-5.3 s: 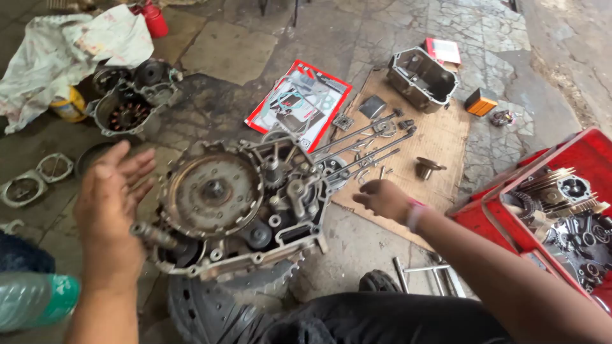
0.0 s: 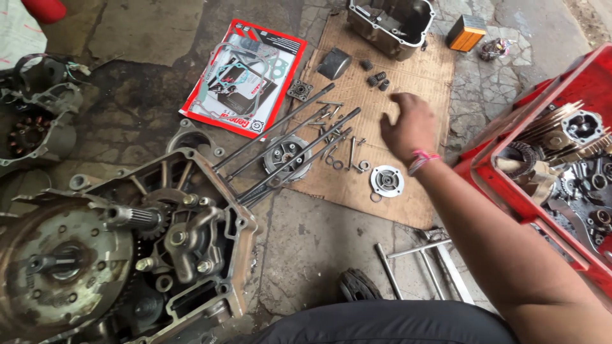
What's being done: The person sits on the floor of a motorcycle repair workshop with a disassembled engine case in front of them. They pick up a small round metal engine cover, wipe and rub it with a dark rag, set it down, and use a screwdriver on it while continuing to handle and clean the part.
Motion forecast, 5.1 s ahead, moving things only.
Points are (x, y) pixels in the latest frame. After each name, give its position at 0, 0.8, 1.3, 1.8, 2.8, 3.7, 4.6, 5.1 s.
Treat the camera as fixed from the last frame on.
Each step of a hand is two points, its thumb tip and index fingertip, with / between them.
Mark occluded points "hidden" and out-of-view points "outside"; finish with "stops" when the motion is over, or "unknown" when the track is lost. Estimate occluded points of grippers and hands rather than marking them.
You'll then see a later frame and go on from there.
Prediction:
open engine crankcase with clutch basket and long studs: (120, 263) (120, 263) (127, 249) (103, 278) (103, 278) (111, 265) (173, 285) (182, 274)
right hand: (387, 117)/(397, 98) (344, 185)/(349, 172) outside outside outside/(396, 338) (268, 191)/(228, 187) (301, 231)/(250, 232) (408, 167)/(415, 153)

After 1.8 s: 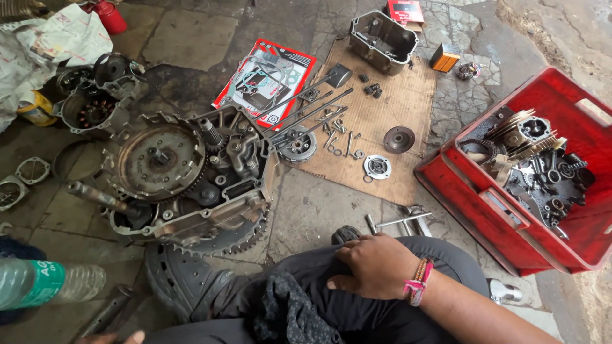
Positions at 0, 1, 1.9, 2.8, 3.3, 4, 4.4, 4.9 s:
open engine crankcase with clutch basket and long studs: (189, 177) (189, 177) (197, 166) (228, 190) (225, 201) (236, 211) (227, 201) (216, 200)
brown flanged metal rotor: (399, 140) (399, 140) (399, 140) (399, 140) (397, 139) (410, 134) (446, 88) (276, 134)
left hand: (128, 305)/(100, 297) (200, 321)/(170, 319) (109, 192)/(153, 178) (137, 212)/(162, 217) (112, 206)/(144, 206) (116, 197)/(142, 202) (108, 196)/(126, 196) (108, 188)/(133, 187)
right hand: (330, 287)/(345, 261) (335, 264)/(373, 251) (290, 141)/(260, 146) (310, 168)/(274, 173) (394, 152)/(400, 144) (415, 130)/(419, 125) (461, 85)/(448, 85) (259, 117)/(255, 114)

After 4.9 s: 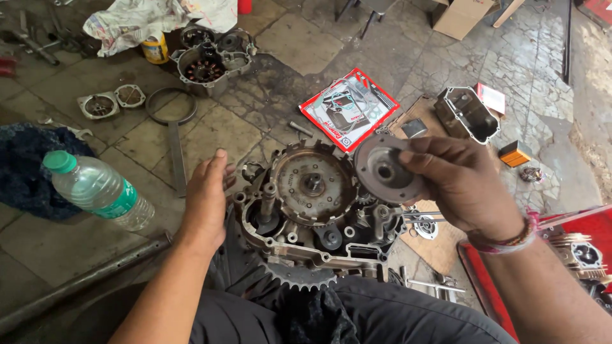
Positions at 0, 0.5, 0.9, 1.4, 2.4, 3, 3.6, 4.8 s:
open engine crankcase with clutch basket and long studs: (320, 212) (315, 208) (314, 209) (312, 209) (311, 209) (305, 211) (297, 221) (317, 208)
brown flanged metal rotor: (387, 170) (382, 166) (384, 164) (384, 167) (376, 175) stops
small round silver engine cover: (427, 226) (427, 226) (427, 226) (427, 226) (427, 226) (427, 226) (434, 221) outside
left hand: (218, 155)/(230, 159) (223, 153)/(234, 159) (223, 152)/(233, 158) (223, 154)/(232, 158) (225, 156)/(234, 164) (219, 158)/(225, 163) (212, 153)/(211, 159) outside
right hand: (409, 158)/(398, 150) (404, 183)/(403, 137) (387, 206)/(412, 141) (398, 206)/(400, 138) (390, 207)/(406, 144) (451, 247)/(441, 235) (428, 234)/(444, 206) outside

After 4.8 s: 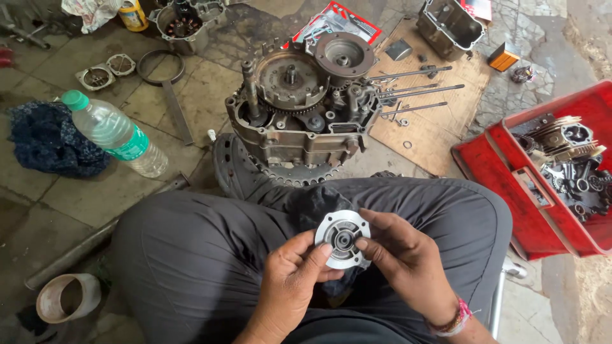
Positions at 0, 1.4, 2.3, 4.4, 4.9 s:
brown flanged metal rotor: (343, 55) (385, 6) (430, 156) (429, 146) (429, 146)
small round silver engine cover: (342, 239) (302, 230) (326, 211) (330, 200) (328, 214)
left hand: (328, 246)/(339, 236) (298, 233)/(304, 231) (314, 223)/(316, 219) (318, 210)/(322, 208) (313, 220)/(316, 218)
right hand: (362, 245)/(359, 214) (363, 32)/outside (421, 157)/(441, 144) unknown

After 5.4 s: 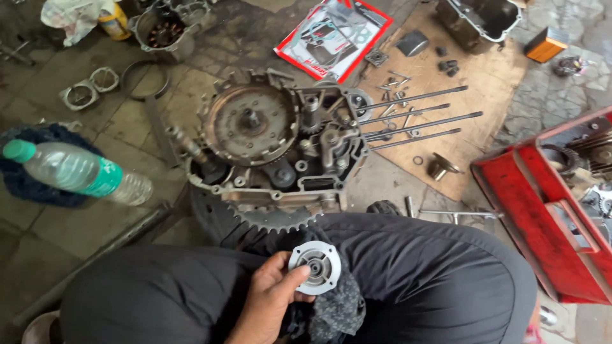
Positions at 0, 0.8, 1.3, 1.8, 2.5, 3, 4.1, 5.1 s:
small round silver engine cover: (315, 268) (305, 284) (297, 280) (304, 277) (313, 277) (308, 287) (297, 276) (303, 269)
left hand: (305, 266)/(309, 262) (305, 285)/(304, 266) (300, 279)/(302, 257) (315, 275)/(316, 257) (318, 267)/(321, 262) (290, 259)/(316, 263) (305, 275)/(308, 256) (300, 269)/(304, 259)
right hand: (521, 319)/(522, 318) (538, 234)/(535, 232) unknown

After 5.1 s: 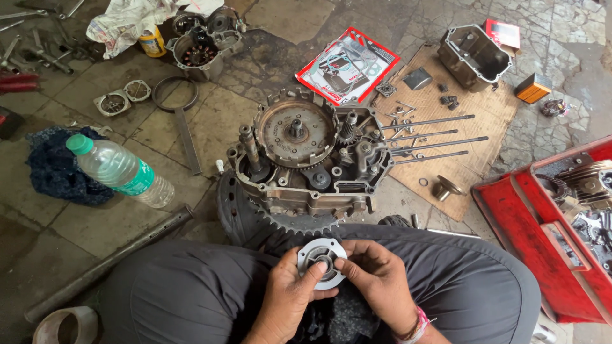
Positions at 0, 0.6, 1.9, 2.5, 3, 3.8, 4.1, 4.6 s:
open engine crankcase with clutch basket and long studs: (309, 160) (309, 160) (309, 160) (309, 160) (309, 160) (301, 165) (293, 149) (290, 138)
small round silver engine cover: (322, 264) (323, 263) (325, 271) (323, 267) (174, 154) hidden hidden hidden
left hand: (321, 262)/(323, 256) (323, 273)/(323, 252) (323, 257)/(326, 253) (326, 259)/(328, 251) (152, 155)/(165, 149) (220, 138)/(240, 137) (206, 135)/(225, 127) (201, 118)/(221, 109)
right hand: (341, 265)/(340, 249) (341, 262)/(339, 248) (325, 311)/(333, 250) (330, 301)/(341, 246) (425, 192)/(389, 190) (385, 181)/(359, 165) (372, 160)/(348, 148) (369, 146)/(345, 141)

